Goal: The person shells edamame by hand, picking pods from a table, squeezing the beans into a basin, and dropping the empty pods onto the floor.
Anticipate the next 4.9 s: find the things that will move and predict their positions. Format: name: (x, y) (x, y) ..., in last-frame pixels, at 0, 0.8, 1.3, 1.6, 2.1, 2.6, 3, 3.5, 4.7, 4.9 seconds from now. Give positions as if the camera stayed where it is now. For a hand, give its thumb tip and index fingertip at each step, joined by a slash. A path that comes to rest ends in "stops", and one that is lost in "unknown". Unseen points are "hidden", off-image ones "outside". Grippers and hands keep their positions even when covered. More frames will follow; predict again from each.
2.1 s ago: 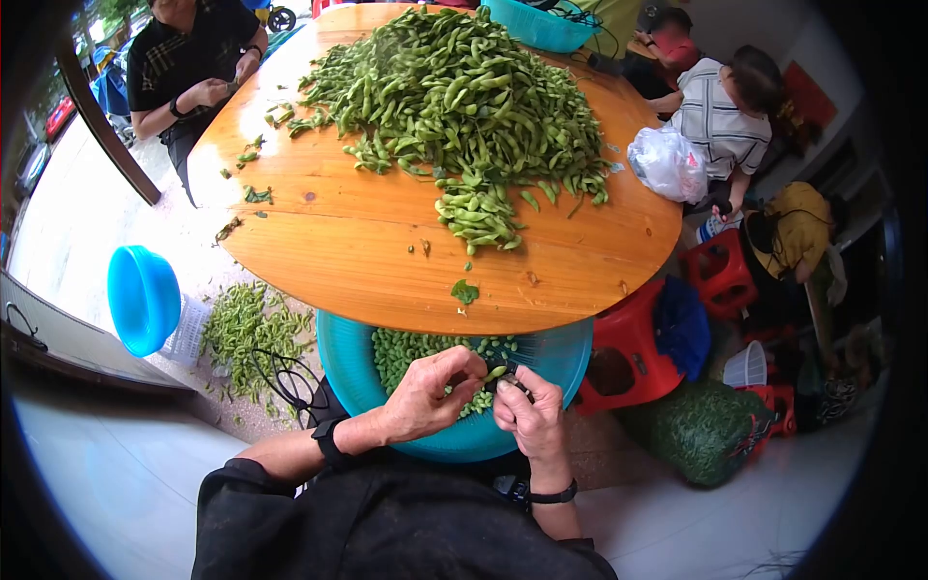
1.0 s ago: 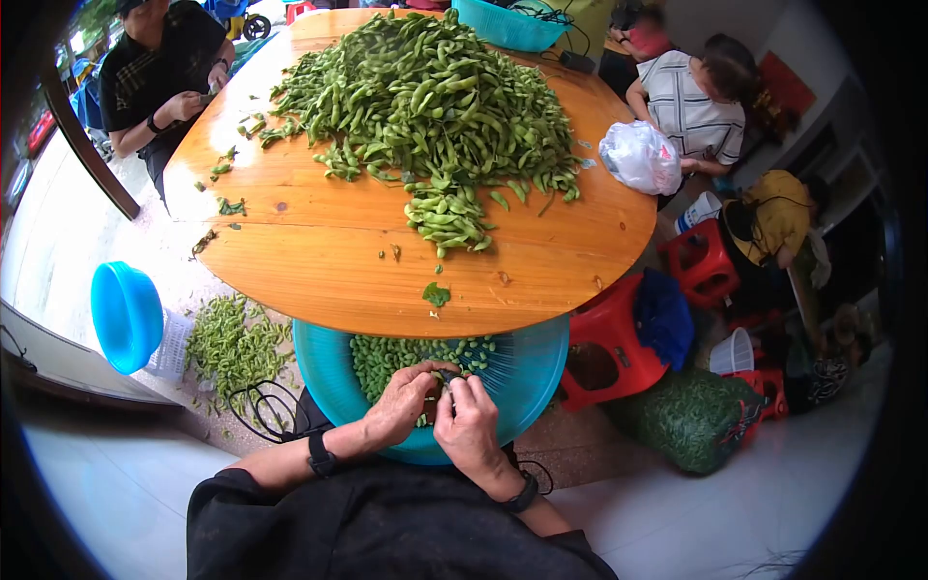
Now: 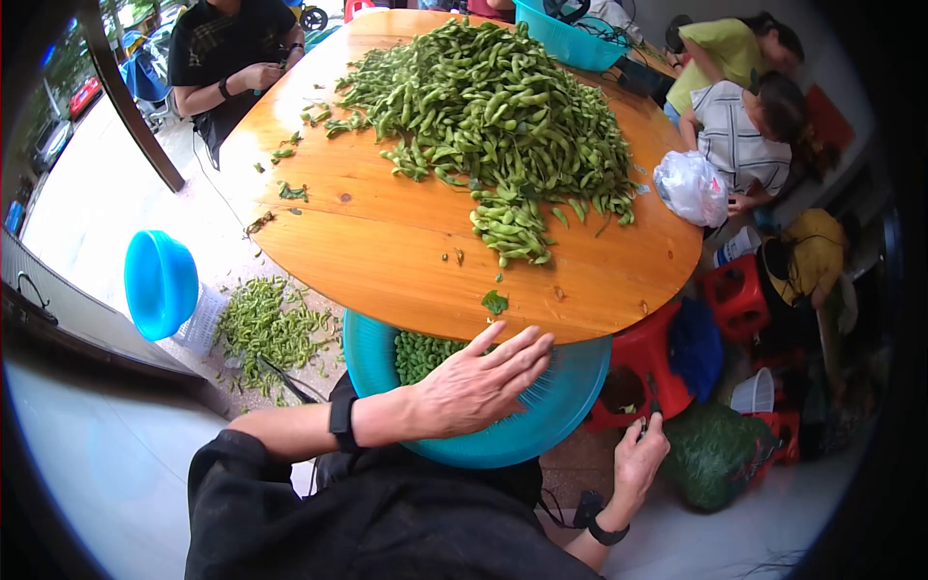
small black pod cutter: (652, 403) (620, 413) (613, 415) (608, 413) (573, 399) (525, 371) (518, 375) (518, 388) (524, 384) (622, 411)
green edamame pod: hidden hidden hidden (482, 226) (471, 257) (507, 366) (505, 381) (493, 377) (507, 382) (612, 406)
left hand: (520, 402)/(543, 359) (419, 260)/(435, 236) (379, 226)/(376, 198) (482, 249)/(480, 233) (459, 275)/(452, 259) (493, 376)/(485, 371) (494, 390)/(487, 385) (487, 373)/(489, 390) (490, 391)/(500, 395) (480, 408)/(488, 405)
right hand: (638, 423)/(647, 414) (616, 417)/(618, 418) (612, 420)/(614, 419) (604, 418)/(607, 416) (569, 403)/(568, 398) (515, 379)/(518, 388) (513, 388)/(511, 394) (505, 390)/(504, 395) (518, 387)/(519, 386) (619, 414)/(620, 413)

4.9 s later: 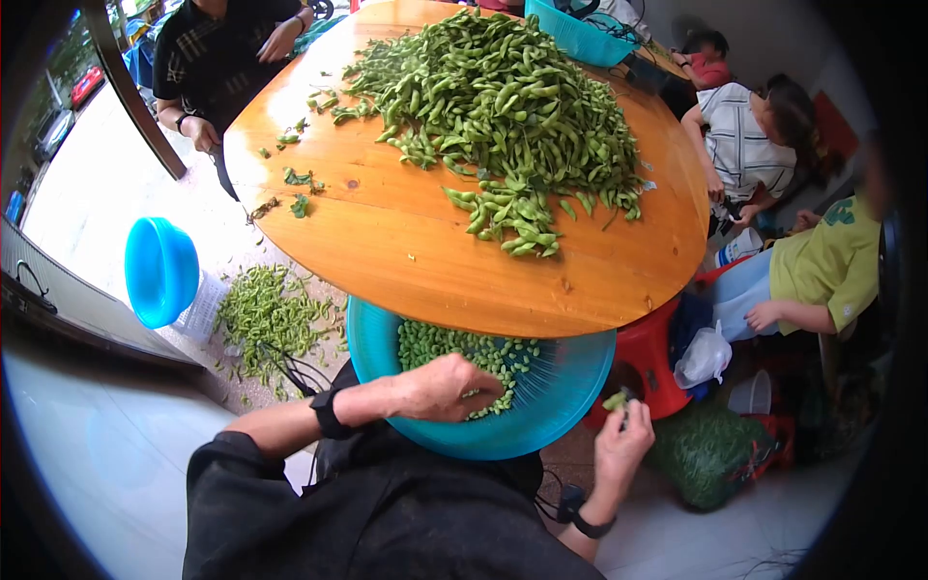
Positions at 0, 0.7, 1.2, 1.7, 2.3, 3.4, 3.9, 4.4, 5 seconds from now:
small black pod cutter: (625, 406) (621, 412) (594, 397) (543, 377) (532, 379) (508, 397) (500, 370) (521, 381) (521, 384)
small heap of edamame pods: (518, 223) (496, 235) (487, 251) stops
few green edamame pods: hidden hidden (486, 224) (531, 352) (517, 360) (489, 391) (490, 361) (498, 366) (502, 369)
left hand: (484, 399)/(493, 396) (507, 297)/(530, 273) (507, 227)/(506, 214) (510, 358)/(511, 356) (505, 375)/(503, 365) (485, 390)/(483, 394) (486, 375)/(496, 380) (493, 371)/(489, 382) (499, 378)/(487, 384)
right hand: (622, 409)/(623, 408) (619, 418)/(620, 413) (592, 404)/(592, 394) (531, 378)/(523, 378) (520, 384)/(517, 386) (497, 404)/(498, 406) (496, 384)/(498, 385) (507, 383)/(509, 394) (506, 390)/(512, 402)

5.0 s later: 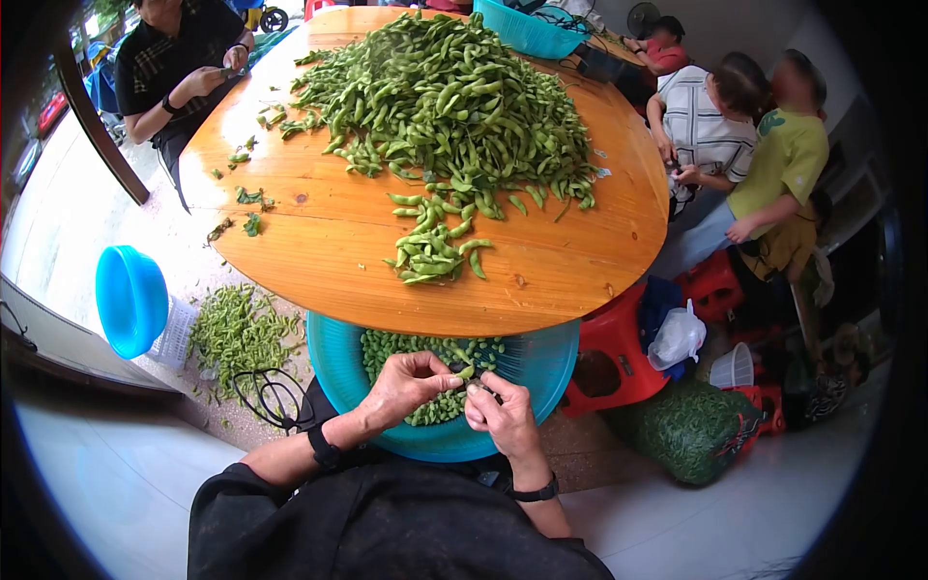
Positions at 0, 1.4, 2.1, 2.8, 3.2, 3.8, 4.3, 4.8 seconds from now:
small black pod cutter: (483, 383) (475, 392) (483, 388) (473, 390) (463, 388) (480, 379) (646, 393) (494, 348)
few green edamame pods: (463, 370) (449, 373) (460, 385) (458, 398) (447, 397) (464, 394) (593, 415) hidden
few green edamame pods: hidden hidden hidden hidden hidden hidden (410, 268) (469, 331)
left hand: (460, 379)/(449, 386) (438, 391)/(456, 376) (461, 394)/(456, 403) (455, 400)/(451, 410) (446, 403)/(432, 415) (462, 406)/(460, 404) (412, 288)/(411, 275) (463, 347)/(451, 346)
right hand: (468, 391)/(476, 402) (466, 392)/(471, 399) (470, 396)/(476, 408) (467, 401)/(460, 402) (459, 406)/(454, 393) (467, 391)/(473, 387) (638, 396)/(639, 400) (489, 359)/(492, 374)

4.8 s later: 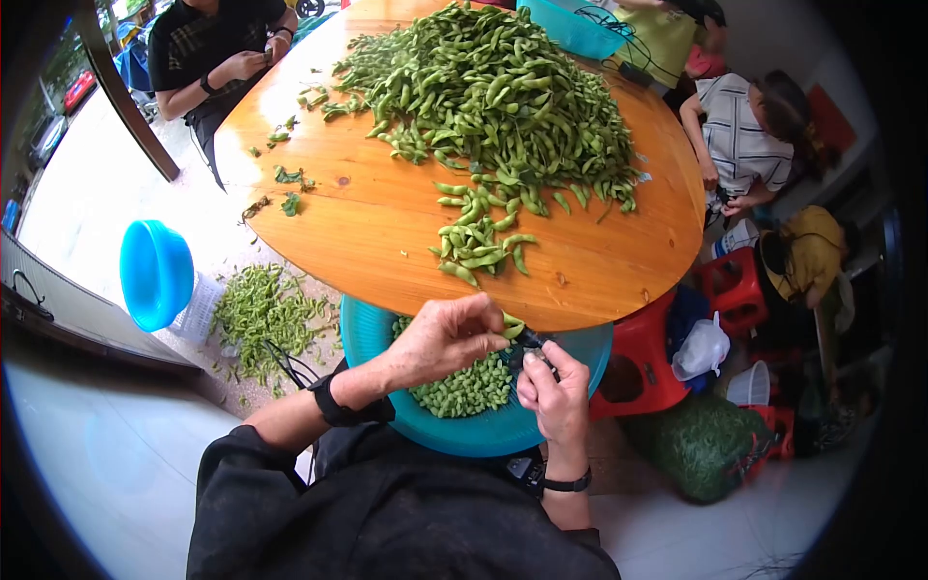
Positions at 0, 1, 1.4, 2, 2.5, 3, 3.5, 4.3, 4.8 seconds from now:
small black pod cutter: (534, 345) (522, 372) (515, 385) (500, 393) (499, 396) (494, 389) (488, 382) (492, 388) (522, 381)
few green edamame pods: (510, 326) (517, 393) (501, 399) (482, 395) (478, 407) (482, 382) (473, 378) (475, 380) (495, 380)
left hand: (503, 342)/(492, 340) (496, 380)/(497, 372) (493, 397)/(479, 384) (472, 404)/(465, 388) (467, 403)/(464, 394) (474, 374)/(469, 391) (470, 387)/(480, 384) (467, 385)/(472, 386) (485, 392)/(487, 403)
right hand: (528, 356)/(529, 371) (527, 382)/(516, 381) (506, 392)/(501, 404) (492, 402)/(495, 404) (493, 403)/(500, 407) (488, 389)/(492, 386) (483, 385)/(485, 381) (485, 382)/(491, 384) (506, 377)/(502, 389)

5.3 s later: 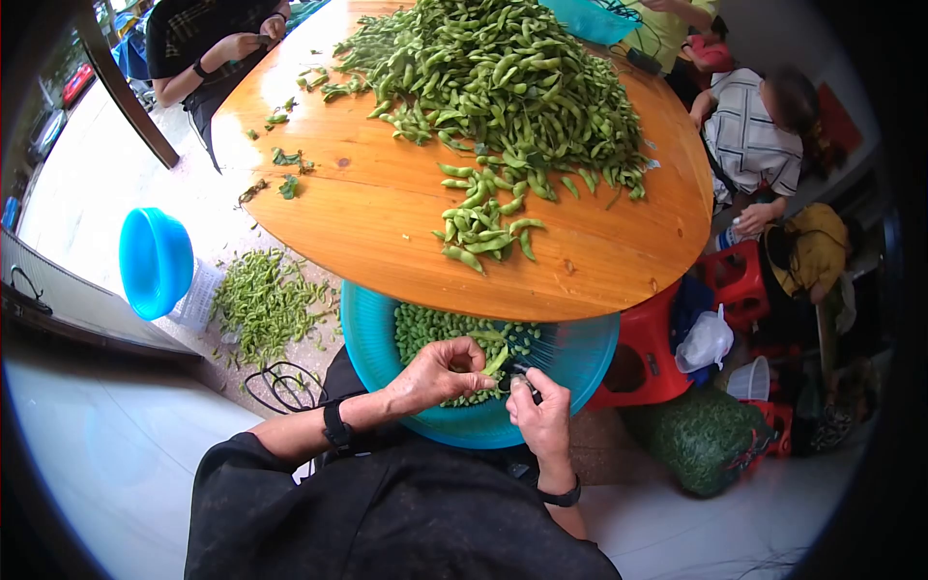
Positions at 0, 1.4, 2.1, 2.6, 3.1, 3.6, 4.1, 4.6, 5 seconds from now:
small black pod cutter: (523, 377) (509, 384) (490, 347) (491, 343) (499, 352) (509, 350) stops
few green edamame pods: (494, 364) (486, 370) hidden hidden (471, 341) (478, 344) stops
left hand: (492, 381)/(478, 379) (500, 379)/(472, 378) (473, 354)/(484, 348) (473, 345)/(486, 336) (476, 346)/(480, 349) (475, 349)/(470, 360) (479, 356)/(470, 372) (478, 354)/(474, 371) (472, 355)/(480, 359)
right hand: (516, 379)/(518, 392) (501, 389)/(504, 392) (486, 363)/(487, 358) (483, 359)/(485, 355) (493, 354)/(497, 356) (493, 352)/(499, 364) (495, 359)/(497, 353) (489, 355)/(495, 360) (488, 356)/(492, 362)

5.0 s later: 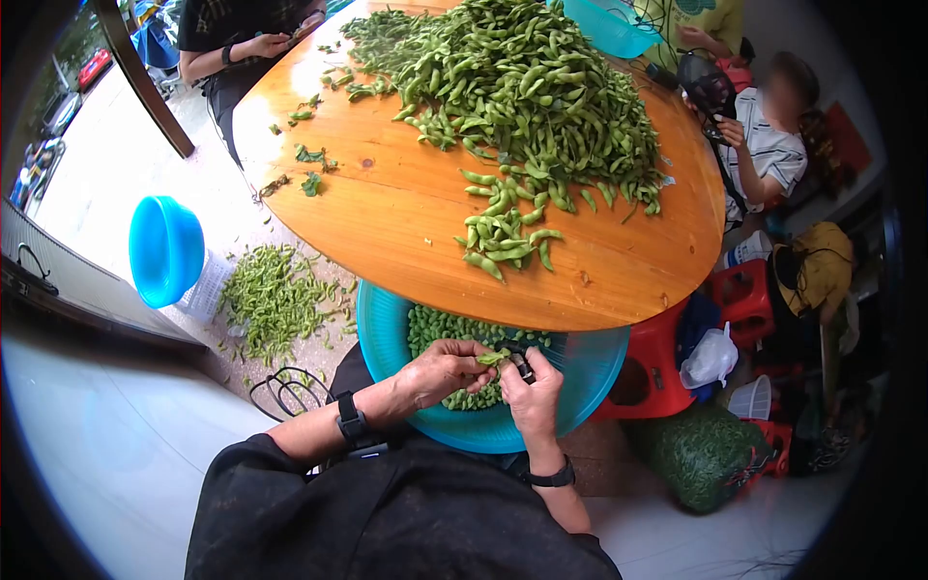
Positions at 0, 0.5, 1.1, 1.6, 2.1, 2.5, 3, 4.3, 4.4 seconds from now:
small black pod cutter: (521, 361) (519, 361) (575, 373) (630, 401) (544, 373) (533, 368) (527, 375) stops
few green edamame pods: (492, 357) (494, 354) (559, 368) hidden hidden hidden hidden hidden hidden
green edamame pod: (484, 264) (484, 264) (484, 264) (488, 257) (528, 364) (517, 376) (508, 377) (507, 368) (506, 369)
left hand: (486, 360)/(494, 365) (486, 361)/(489, 368) (482, 384)/(496, 376) (471, 266)/(485, 254) (511, 366)/(509, 367) (498, 366)/(494, 375) (508, 388)/(491, 379) (496, 370)/(502, 368) (503, 375)/(503, 379)
right hand: (502, 362)/(505, 369) (503, 360)/(508, 360) (561, 371)/(563, 374) (622, 407)/(621, 405) (540, 375)/(529, 379) (532, 380)/(522, 378) (519, 381)/(518, 385) (520, 374)/(524, 378) (521, 375)/(524, 379)

